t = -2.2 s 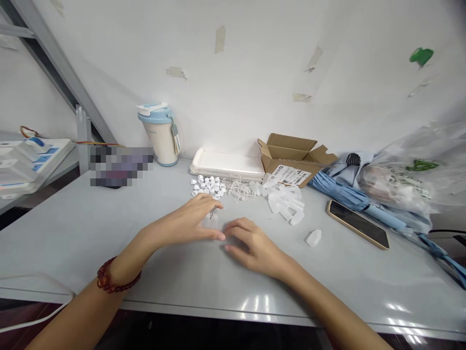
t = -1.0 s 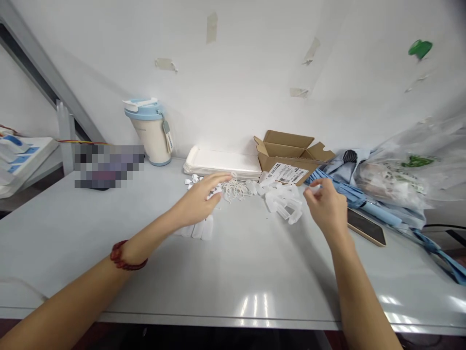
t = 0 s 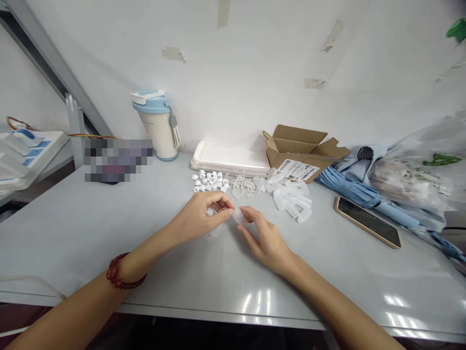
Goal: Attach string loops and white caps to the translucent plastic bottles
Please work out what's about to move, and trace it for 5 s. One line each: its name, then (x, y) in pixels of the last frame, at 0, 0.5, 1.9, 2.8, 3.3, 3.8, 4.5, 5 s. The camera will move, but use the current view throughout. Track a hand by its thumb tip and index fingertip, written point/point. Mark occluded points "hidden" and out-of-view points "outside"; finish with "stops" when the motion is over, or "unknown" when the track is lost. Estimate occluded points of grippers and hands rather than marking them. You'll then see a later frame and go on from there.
translucent plastic bottle: (239, 217) (239, 218) (242, 216) (226, 225) stops
white string loop: (229, 210) (226, 210) (250, 211) (227, 211) hidden hidden (226, 210) hidden
left hand: (232, 209)/(234, 212) (235, 211)/(238, 211) (240, 225)/(245, 209) (220, 233)/(231, 219) (224, 236)/(233, 214) (225, 237)/(235, 218) (224, 209)/(231, 209) (221, 201)/(229, 203)
right hand: (243, 229)/(239, 210) (243, 230)/(240, 209) (244, 218)/(242, 206) (236, 234)/(227, 224) (233, 235)/(228, 223) (233, 236)/(228, 224) (248, 218)/(242, 206) (263, 203)/(252, 197)

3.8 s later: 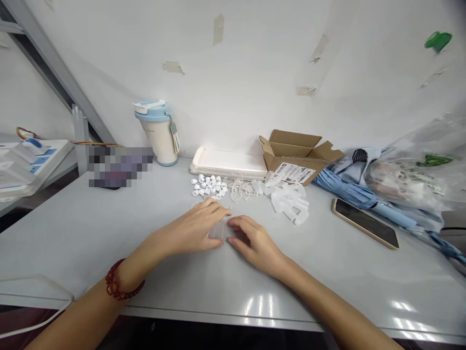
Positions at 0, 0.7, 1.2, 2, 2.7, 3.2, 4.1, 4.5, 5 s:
translucent plastic bottle: hidden hidden hidden hidden hidden hidden (268, 194) (263, 196) (243, 213)
left hand: (223, 240)/(233, 221) (222, 212)/(229, 212) (218, 204)/(227, 206) (220, 206)/(228, 207) (223, 209)/(231, 207) (225, 213)/(239, 207) (228, 208)/(230, 208) (228, 205)/(227, 203) (230, 205)/(228, 202)
right hand: (231, 239)/(226, 227) (246, 221)/(239, 209) (261, 206)/(250, 200) (251, 211)/(250, 203) (248, 215)/(243, 203) (242, 234)/(230, 213) (277, 200)/(268, 191) (270, 203)/(263, 195) (247, 218)/(242, 213)

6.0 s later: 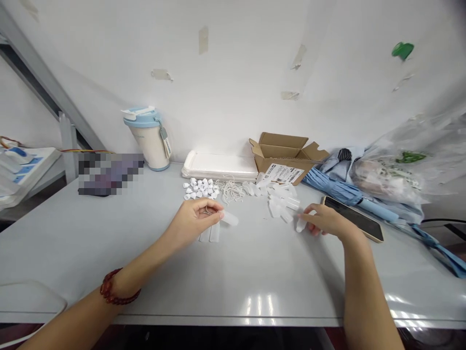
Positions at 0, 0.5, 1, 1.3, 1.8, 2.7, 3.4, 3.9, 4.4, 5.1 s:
translucent plastic bottle: (229, 219) (229, 218) (235, 226) (232, 223) (235, 222) (226, 230) stops
translucent plastic bottle: (301, 223) (286, 201) hidden hidden hidden hidden hidden hidden hidden hidden
white string loop: (213, 211) (213, 209) (220, 215) (225, 212) hidden hidden hidden hidden hidden hidden
left hand: (225, 214)/(223, 211) (224, 213)/(223, 211) (230, 221)/(230, 215) (229, 218)/(231, 205) (227, 220)/(234, 211) (224, 234)/(229, 223) (221, 237)/(227, 224) (220, 238)/(225, 225) (230, 239)/(227, 218) (238, 201)/(243, 201)
right hand: (300, 219)/(305, 220) (284, 189)/(287, 191) (243, 221)/(240, 210) (232, 232)/(229, 210) (236, 225)/(233, 213) (231, 230)/(226, 222) (230, 234)/(223, 227) (230, 234)/(224, 226) (231, 233)/(225, 226) (265, 205)/(257, 196)

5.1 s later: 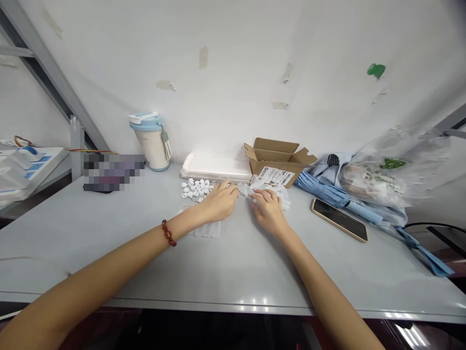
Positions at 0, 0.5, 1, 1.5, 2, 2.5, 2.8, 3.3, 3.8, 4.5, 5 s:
translucent plastic bottle: (253, 197) (253, 198) (249, 199) (232, 216) (231, 216) (234, 215) (236, 213) (238, 211) (234, 216) (233, 219) (225, 223)
white string loop: hidden (227, 192) (205, 195) (223, 204) (227, 206) (239, 212) (243, 212) (244, 210) (242, 213) hidden hidden
left hand: (232, 200)/(236, 201) (221, 192)/(231, 185) (202, 195)/(210, 179) (210, 209)/(229, 198) (216, 218)/(235, 205) (217, 220)/(237, 209) (220, 222)/(239, 213) (221, 223)/(238, 214) (227, 221)/(234, 211) (230, 226)/(237, 212) (224, 232)/(229, 213)
right hand: (257, 205)/(250, 197) (260, 206)/(248, 198) (252, 204)/(243, 197) (232, 217)/(230, 210) (232, 217)/(230, 209) (235, 213)/(231, 206) (237, 210)/(234, 205) (239, 209)/(236, 205) (235, 213)/(237, 211) (234, 213)/(238, 215) (228, 220)/(231, 223)

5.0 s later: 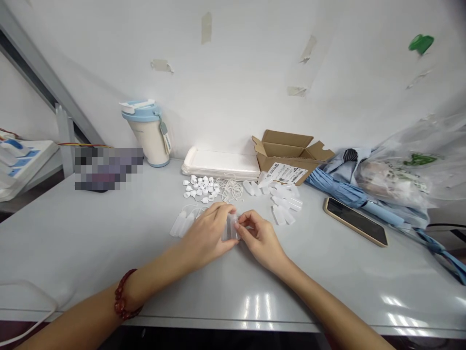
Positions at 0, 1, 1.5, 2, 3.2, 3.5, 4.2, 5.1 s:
translucent plastic bottle: hidden hidden hidden hidden (246, 186) (247, 188) (244, 215) (243, 212)
white string loop: hidden hidden hidden hidden hidden (224, 198) (231, 208) (240, 205)
left hand: (232, 236)/(237, 216) (225, 240)/(238, 216) (227, 241)/(238, 217) (226, 241)/(237, 217) (227, 205)/(228, 206) (225, 203)/(228, 197) (221, 214)/(236, 202) (229, 225)/(242, 210)
right hand: (237, 224)/(239, 226) (238, 229)/(235, 229) (239, 228)/(237, 232) (239, 228)/(238, 232) (255, 196)/(247, 191) (255, 198)/(246, 192) (240, 218)/(239, 219) (238, 217)/(239, 205)

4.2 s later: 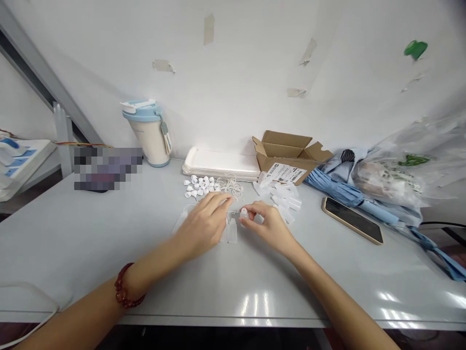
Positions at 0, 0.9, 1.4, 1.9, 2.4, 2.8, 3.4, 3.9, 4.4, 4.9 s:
translucent plastic bottle: (245, 215) (244, 212) (246, 210) (242, 213) (239, 221) (238, 220) (245, 214) (243, 219) (242, 225) (241, 230)
white string loop: (232, 208) (242, 205) (235, 208) (228, 211) (231, 214) (229, 212) hidden hidden hidden hidden
left hand: (222, 214)/(238, 202) (231, 224)/(244, 209) (232, 226)/(246, 213) (232, 216)/(238, 208) (238, 217)/(240, 220) (236, 211)/(236, 217) (236, 219)/(240, 205) (241, 228)/(247, 208) (238, 236)/(246, 208) (237, 243)/(245, 215)
right hand: (241, 217)/(241, 218) (239, 216)/(240, 205) (242, 214)/(244, 204) (239, 218)/(242, 209) (232, 226)/(238, 218) (234, 226)/(237, 213) (247, 209)/(238, 207) (249, 213)/(236, 215) (249, 225)/(247, 233) (246, 230)/(244, 230)

